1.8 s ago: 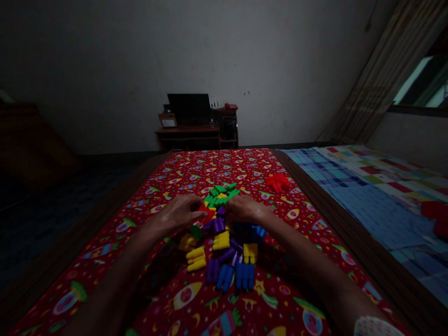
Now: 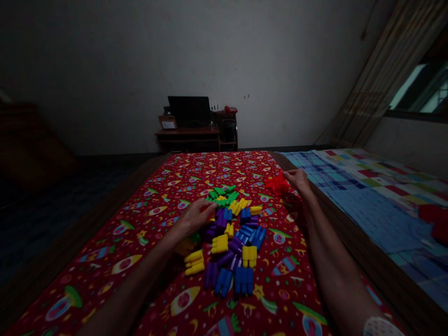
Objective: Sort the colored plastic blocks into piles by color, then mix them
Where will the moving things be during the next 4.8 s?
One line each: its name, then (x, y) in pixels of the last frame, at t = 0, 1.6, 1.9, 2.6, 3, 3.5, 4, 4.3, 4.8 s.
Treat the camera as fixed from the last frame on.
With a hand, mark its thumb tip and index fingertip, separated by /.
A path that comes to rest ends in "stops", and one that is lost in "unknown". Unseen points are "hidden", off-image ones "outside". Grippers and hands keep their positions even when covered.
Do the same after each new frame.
green plastic block: hidden hidden hidden (202, 201) (241, 185) (244, 184) (244, 184) (244, 184) hidden
green plastic block: hidden hidden hidden hidden (204, 202) (204, 206) (241, 183) (240, 186) hidden
green plastic block: hidden hidden hidden hidden (200, 211) (200, 211) (201, 208) (204, 204) (247, 188)
left hand: (216, 206)/(216, 212) (189, 197)/(194, 193) (187, 199)/(191, 194) (198, 207)/(202, 204) (199, 204)/(203, 198) (204, 206)/(205, 198) (202, 205)/(203, 208) (202, 196)/(202, 203) (216, 214)/(218, 209)
right hand: (284, 173)/(283, 176) (248, 178)/(246, 181) unknown

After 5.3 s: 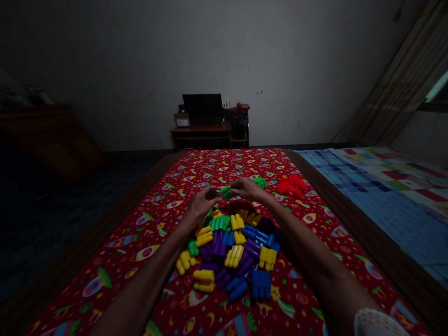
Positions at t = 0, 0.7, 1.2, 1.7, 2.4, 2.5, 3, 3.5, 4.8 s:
green plastic block: (211, 211) (213, 193) (257, 177) hidden hidden hidden hidden hidden hidden
green plastic block: (225, 222) (225, 222) (225, 222) (225, 222) (225, 217) (227, 197) (270, 177) hidden hidden
green plastic block: (216, 224) (216, 224) (216, 224) (216, 224) (216, 224) (216, 224) (219, 226) (220, 192) hidden
yellow plastic block: hidden hidden (217, 216) (217, 202) (211, 210) stops
left hand: (222, 198)/(218, 191) (214, 189)/(210, 189) (221, 217)/(221, 211) (220, 207)/(214, 205) (212, 213)/(212, 210) (215, 222)/(216, 217) (215, 229)/(219, 223) (220, 195)/(220, 194) (218, 208)/(218, 212)
right hand: (232, 190)/(231, 193) (244, 175)/(246, 184) (261, 177)/(256, 176) (244, 179)/(239, 177) (227, 211)/(223, 212) (231, 195)/(228, 196) (274, 174)/(274, 175) (252, 172)/(253, 179) (229, 213)/(225, 215)

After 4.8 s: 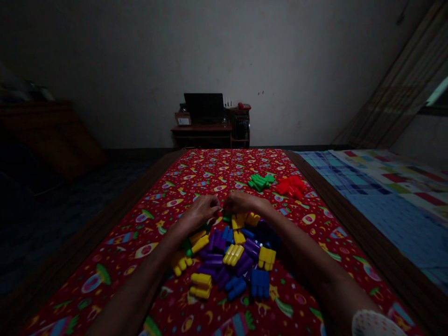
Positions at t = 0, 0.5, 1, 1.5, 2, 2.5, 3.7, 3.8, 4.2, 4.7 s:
green plastic block: (227, 219) (228, 221) (256, 166) (267, 176) hidden hidden hidden hidden hidden hidden
green plastic block: (207, 228) (207, 228) (207, 228) (207, 228) (207, 228) (221, 201) (257, 178) hidden hidden hidden
green plastic block: (188, 249) (188, 249) (188, 249) (188, 249) (188, 249) (188, 249) (180, 243) (184, 239) (196, 227) (205, 216)
yellow plastic block: (181, 264) (181, 264) (181, 264) (181, 264) (181, 264) (181, 264) (170, 257) hidden hidden hidden
left hand: (218, 207)/(218, 211) (215, 204)/(216, 207) (210, 209)/(210, 210) (197, 226)/(203, 222) (201, 217)/(198, 219) (220, 204)/(219, 192) (228, 263)/(239, 244) (208, 280)/(221, 253) (217, 240)/(222, 220) (207, 215)/(207, 211)
right hand: (228, 212)/(225, 214) (232, 213)/(234, 215) (256, 169)/(254, 166) (269, 173)/(264, 175) (233, 190)/(231, 195) (223, 199)/(216, 198) (259, 170)/(256, 173) (248, 173)/(247, 178) (247, 198)/(245, 195) (233, 223)/(232, 206)

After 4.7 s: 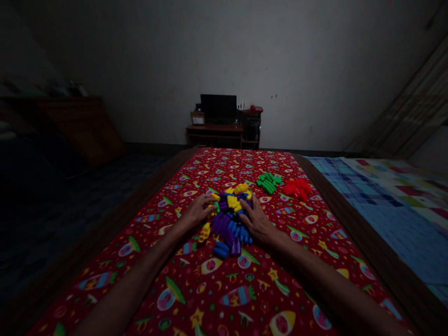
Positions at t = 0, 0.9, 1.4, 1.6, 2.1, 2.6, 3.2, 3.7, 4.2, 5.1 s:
green plastic block: (216, 207) (275, 176) hidden hidden hidden hidden hidden hidden hidden hidden
yellow plastic block: hidden hidden hidden hidden hidden hidden (268, 201) (302, 206) (306, 208) (306, 208)
left hand: (217, 206)/(217, 204) (228, 200)/(232, 198) (226, 203)/(233, 203) (230, 211)/(240, 209) (241, 279)/(259, 264) (227, 206)/(231, 194) (235, 190)/(235, 186) (232, 180)/(232, 175) (257, 203)/(259, 200) (268, 208)/(270, 203)
right hand: (240, 216)/(240, 201) (273, 175)/(271, 172) (281, 173)/(275, 174) (294, 167)/(288, 165) (274, 180)/(270, 174) (238, 187)/(235, 190) (271, 199)/(266, 199) (300, 203)/(295, 200) (268, 215)/(262, 207) (278, 207)/(271, 200)

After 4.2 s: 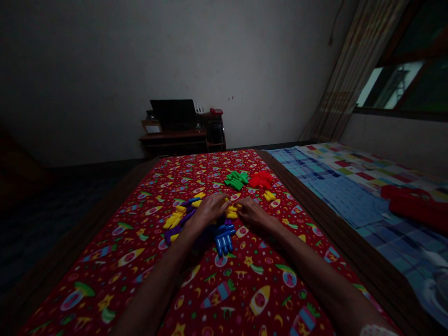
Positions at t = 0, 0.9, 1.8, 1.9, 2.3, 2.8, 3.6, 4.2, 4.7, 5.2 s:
yellow plastic block: hidden (240, 210) (239, 203) (239, 204) (268, 196) (270, 196) hidden hidden hidden hidden
yellow plastic block: hidden (200, 195) (200, 195) (200, 195) (200, 195) (200, 195) (200, 195) (206, 193) (245, 201) (280, 199)
yellow plastic block: (203, 203) (203, 203) (203, 203) (203, 203) (203, 203) (203, 203) (203, 203) (203, 203) (203, 203) (213, 201)
left hand: (228, 203)/(230, 199) (238, 204)/(240, 199) (242, 209)/(243, 202) (242, 211)/(244, 204) (247, 214)/(248, 197) (248, 215)/(252, 205) (198, 189)/(199, 184) (206, 198)/(207, 197) (238, 205)/(239, 203) (213, 203)/(214, 194)
right hand: (241, 210)/(234, 205) (246, 201)/(239, 196) (262, 186)/(258, 192) (247, 199)/(243, 199) (271, 195)/(271, 200) (275, 188)/(273, 186) (274, 184)/(275, 193) (261, 189)/(265, 199) (248, 195)/(244, 197) (286, 199)/(283, 196)

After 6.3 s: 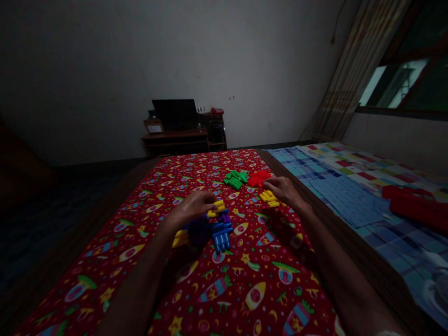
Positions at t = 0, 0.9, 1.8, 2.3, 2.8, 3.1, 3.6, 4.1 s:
yellow plastic block: (218, 205) (270, 195) hidden hidden hidden hidden hidden hidden
yellow plastic block: (212, 214) hidden (267, 197) hidden hidden hidden hidden hidden
yellow plastic block: hidden hidden (182, 209) (232, 198) (274, 192) hidden hidden hidden
yellow plastic block: hidden hidden (171, 221) (171, 221) (171, 221) (176, 215) (245, 204) (283, 197)
right hand: (263, 185)/(260, 189) (269, 189)/(267, 192) (266, 190)/(265, 192) (233, 201)/(226, 200) (273, 197)/(270, 188) (273, 183)/(270, 181) (244, 198)/(238, 200) (281, 190)/(276, 189)

